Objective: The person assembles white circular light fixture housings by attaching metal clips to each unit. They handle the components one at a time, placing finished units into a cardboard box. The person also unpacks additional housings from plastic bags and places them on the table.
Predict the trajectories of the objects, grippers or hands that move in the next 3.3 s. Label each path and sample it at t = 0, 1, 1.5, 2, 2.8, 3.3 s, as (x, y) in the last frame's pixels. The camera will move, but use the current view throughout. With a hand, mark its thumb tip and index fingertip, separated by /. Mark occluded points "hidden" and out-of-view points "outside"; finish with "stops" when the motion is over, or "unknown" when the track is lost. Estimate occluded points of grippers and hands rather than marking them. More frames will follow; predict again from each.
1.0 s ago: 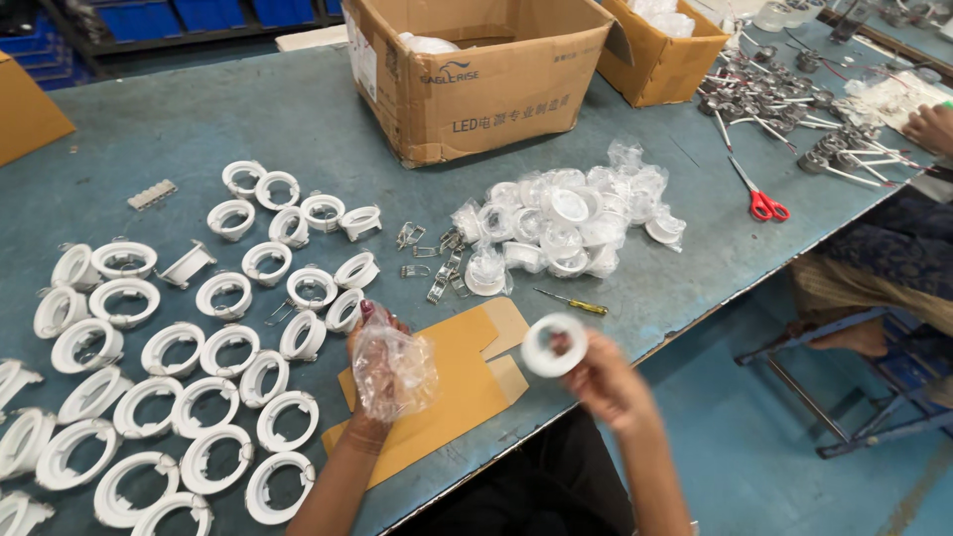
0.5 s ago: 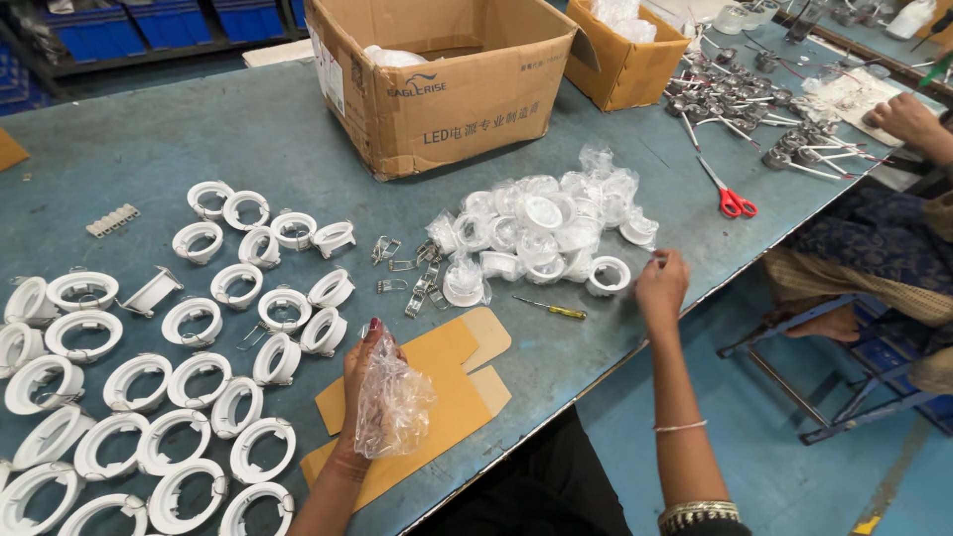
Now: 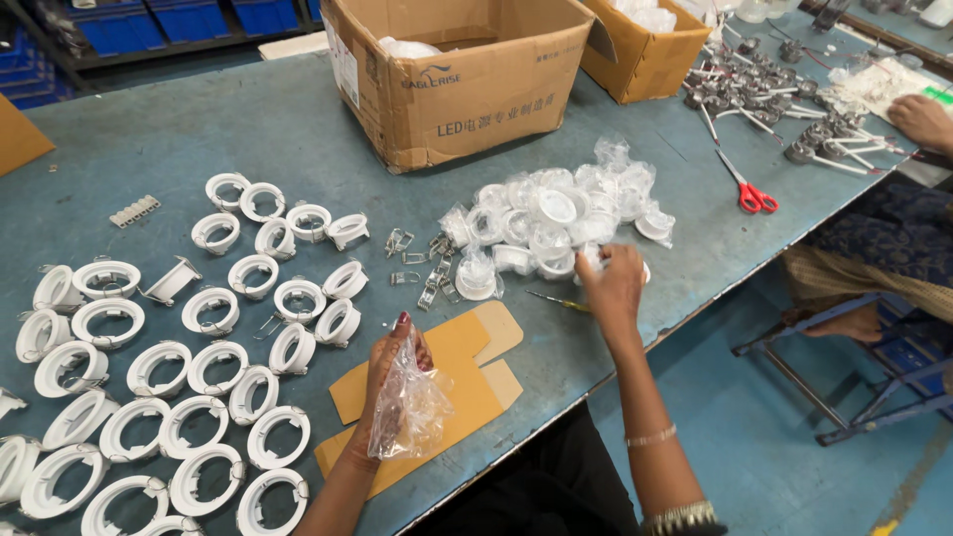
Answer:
bunch of crumpled clear plastic bags: (408, 402) (437, 400) (436, 407) (427, 393) (432, 408) (424, 394)
white ring housing in a clear bag: (590, 262) (435, 348) (449, 346) (436, 326) (455, 347) (428, 336)
left hand: (400, 315)/(411, 349) (424, 335)/(427, 337) (440, 338)/(430, 313) (411, 319)/(423, 314) (447, 337)/(443, 323) (407, 314)/(408, 321)
right hand: (576, 256)/(599, 254) (442, 381)/(432, 356) (482, 346)/(482, 332) (516, 323)/(510, 327) (511, 333)/(512, 319) (517, 358)/(484, 353)

